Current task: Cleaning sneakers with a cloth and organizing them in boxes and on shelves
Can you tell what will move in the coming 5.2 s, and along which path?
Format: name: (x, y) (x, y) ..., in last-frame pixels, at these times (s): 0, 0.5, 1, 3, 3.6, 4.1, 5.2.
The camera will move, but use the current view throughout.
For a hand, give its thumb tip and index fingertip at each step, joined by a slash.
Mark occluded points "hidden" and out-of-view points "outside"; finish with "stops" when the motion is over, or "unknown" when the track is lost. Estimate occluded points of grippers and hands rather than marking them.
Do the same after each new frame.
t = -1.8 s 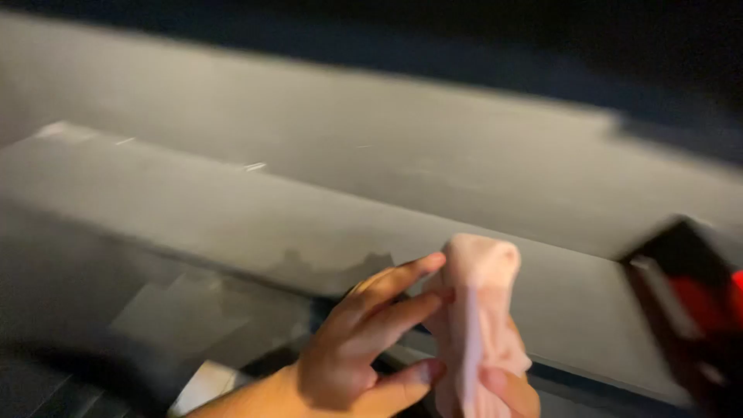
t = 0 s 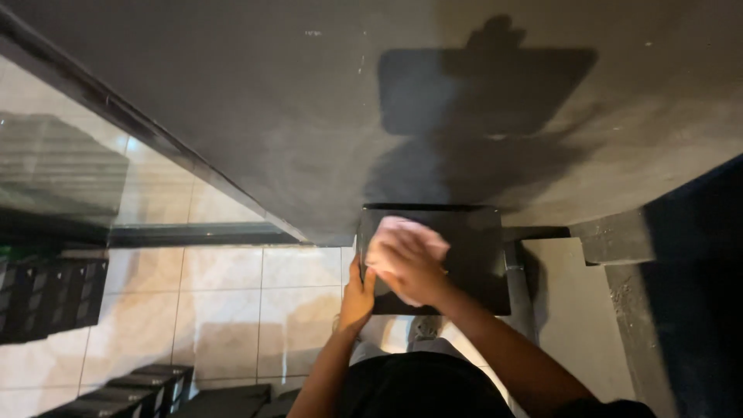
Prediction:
pink cloth: (406, 246) (388, 226) (400, 226) (487, 277) (505, 300) (389, 323) (356, 247)
black shoebox with gold Jordan logo: (437, 260) (427, 269) (421, 274) (433, 275) (434, 267) stops
left hand: (373, 266)/(363, 251) (363, 280)/(352, 264) (363, 278)/(353, 258) (370, 280)/(363, 259) (368, 274)/(361, 252) (371, 271)/(363, 247) (361, 235)/(355, 214)
right hand: (381, 268)/(380, 246) (364, 228)/(364, 213) (371, 217)/(408, 231) (468, 295)/(474, 262) (510, 284)/(504, 293) (393, 313)/(388, 309) (466, 274)/(485, 253)

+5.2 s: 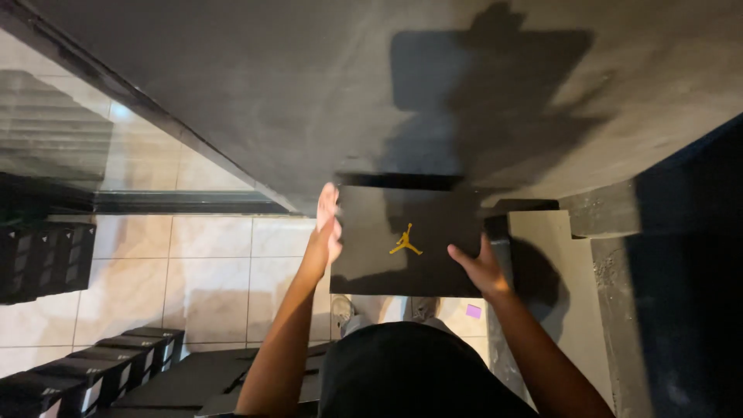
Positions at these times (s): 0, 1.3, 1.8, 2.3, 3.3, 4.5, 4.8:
pink cloth: (330, 221) (448, 166) (440, 163) (435, 162) (345, 222) (386, 242) (398, 244)
black shoebox with gold Jordan logo: (406, 240) (431, 246) (426, 246) (419, 237) (412, 226) stops
light blue and white sneaker: hidden (447, 280) (447, 280) (447, 280) (401, 263) (413, 211) (448, 250)
left hand: (333, 208)/(327, 186) (459, 182)/(466, 176) (452, 175)/(460, 162) (454, 165)/(457, 160) (353, 211)/(351, 164) (365, 227)/(329, 191) (401, 235)/(372, 211)
right hand: (444, 245)/(465, 223) (517, 175)/(520, 171) (512, 174)/(515, 167) (506, 177)/(515, 166) (414, 260)/(428, 222) (455, 276)/(465, 221) (485, 267)/(461, 202)

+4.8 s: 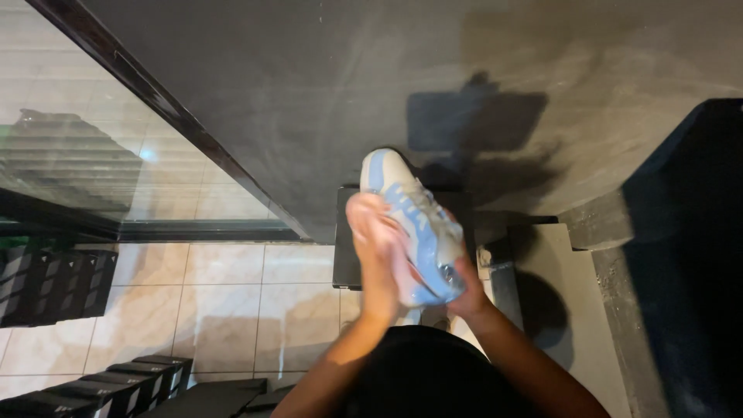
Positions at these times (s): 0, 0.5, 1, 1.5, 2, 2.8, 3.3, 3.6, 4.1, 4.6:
pink cloth: (383, 242) (377, 207) (408, 288) (432, 272) (446, 200) (448, 321) (402, 227) (445, 269) (422, 289) (384, 268)
light blue and white sneaker: (412, 226) (403, 245) (426, 234) (484, 217) (428, 258) (455, 250) (436, 289) (432, 295) (444, 254) (406, 249)
left hand: (384, 232)/(361, 213) (382, 225)/(364, 198) (433, 336)/(406, 304) (447, 277)/(438, 230) (467, 220)/(459, 171) (466, 373)/(464, 319) (441, 236)/(442, 212) (456, 275)/(465, 266) (439, 303)/(447, 272) (389, 272)/(385, 239)
right hand: (460, 263)/(443, 209) (438, 309)/(438, 235) (481, 243)/(430, 218) (470, 266)/(471, 230) (416, 307)/(434, 257) (451, 274)/(456, 242) (463, 264)/(459, 238) (451, 261)/(446, 234) (478, 258)/(468, 227) (467, 266)/(444, 220)

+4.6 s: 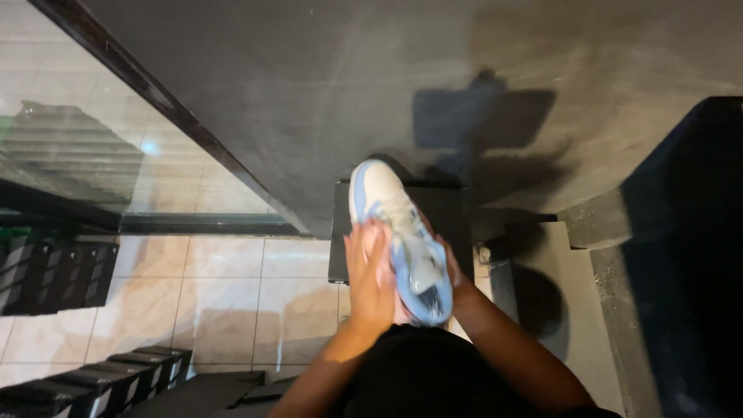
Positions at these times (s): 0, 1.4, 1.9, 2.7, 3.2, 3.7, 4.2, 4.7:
pink cloth: (378, 261) (334, 265) (342, 253) (441, 271) (474, 229) (475, 267) (482, 250) (485, 217)
light blue and white sneaker: (401, 242) (415, 248) (403, 227) (398, 232) stops
left hand: (384, 264)/(380, 232) (347, 235)/(353, 224) (341, 227)/(337, 215) (383, 243)/(392, 214) (347, 251)/(330, 221) (364, 261)/(332, 221) (350, 266)/(328, 224) (346, 267)/(326, 223)
right hand: (462, 259)/(440, 213) (466, 190)/(434, 190) (476, 203)/(455, 187) (446, 255)/(449, 232) (475, 230)/(473, 206) (486, 261)/(478, 245) (482, 249)/(490, 236) (482, 210)/(483, 198)

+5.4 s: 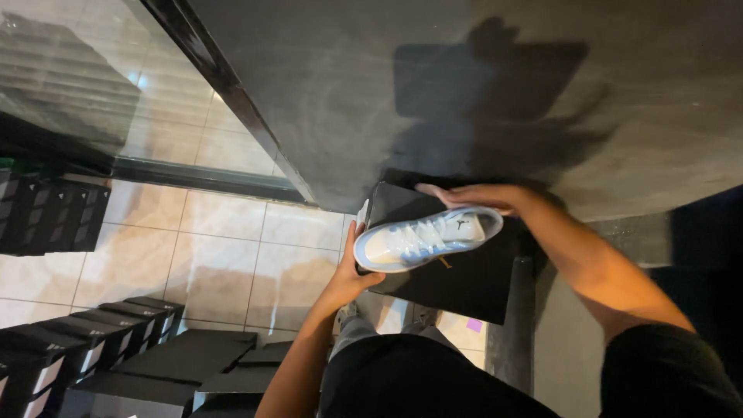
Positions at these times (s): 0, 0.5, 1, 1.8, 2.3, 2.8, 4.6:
pink cloth: (459, 197) (393, 190) (383, 191) (359, 211) (358, 209) (331, 257) outside
left hand: (385, 277)/(354, 224) (385, 279)/(362, 228) (387, 277)/(350, 226) (356, 227)/(354, 218) (354, 227)/(356, 231) (352, 259)/(335, 250) outside
right hand: (444, 199)/(431, 199) (381, 191)/(361, 182) (375, 217)/(354, 212) (466, 261)/(496, 222) (475, 276)/(515, 243) (493, 282)/(507, 260) unknown

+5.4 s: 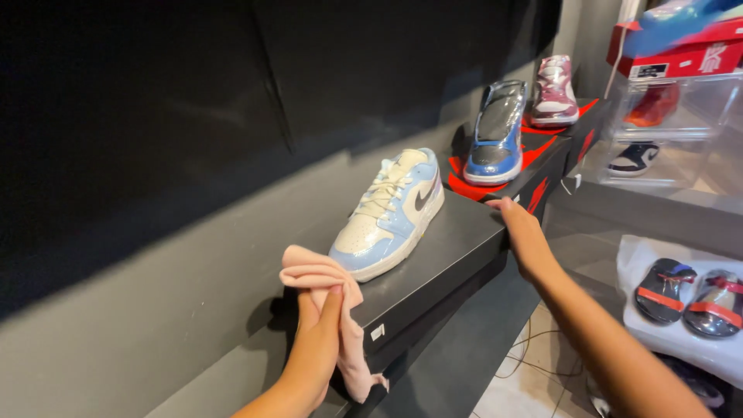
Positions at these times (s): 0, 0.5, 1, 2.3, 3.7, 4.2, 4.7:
pink cloth: (333, 304) (334, 306) (315, 301) (281, 374) hidden hidden hidden
black shoebox with gold Jordan logo: (412, 273) (394, 256) (402, 260) (402, 260) hidden hidden hidden
left hand: (334, 286)/(332, 274) (341, 286)/(328, 259) (307, 294)/(317, 279) (201, 335)/(268, 311) unknown
right hand: (504, 204)/(485, 204) (463, 248)/(474, 205) (427, 151)/(439, 119) (387, 380)/(371, 269) unknown

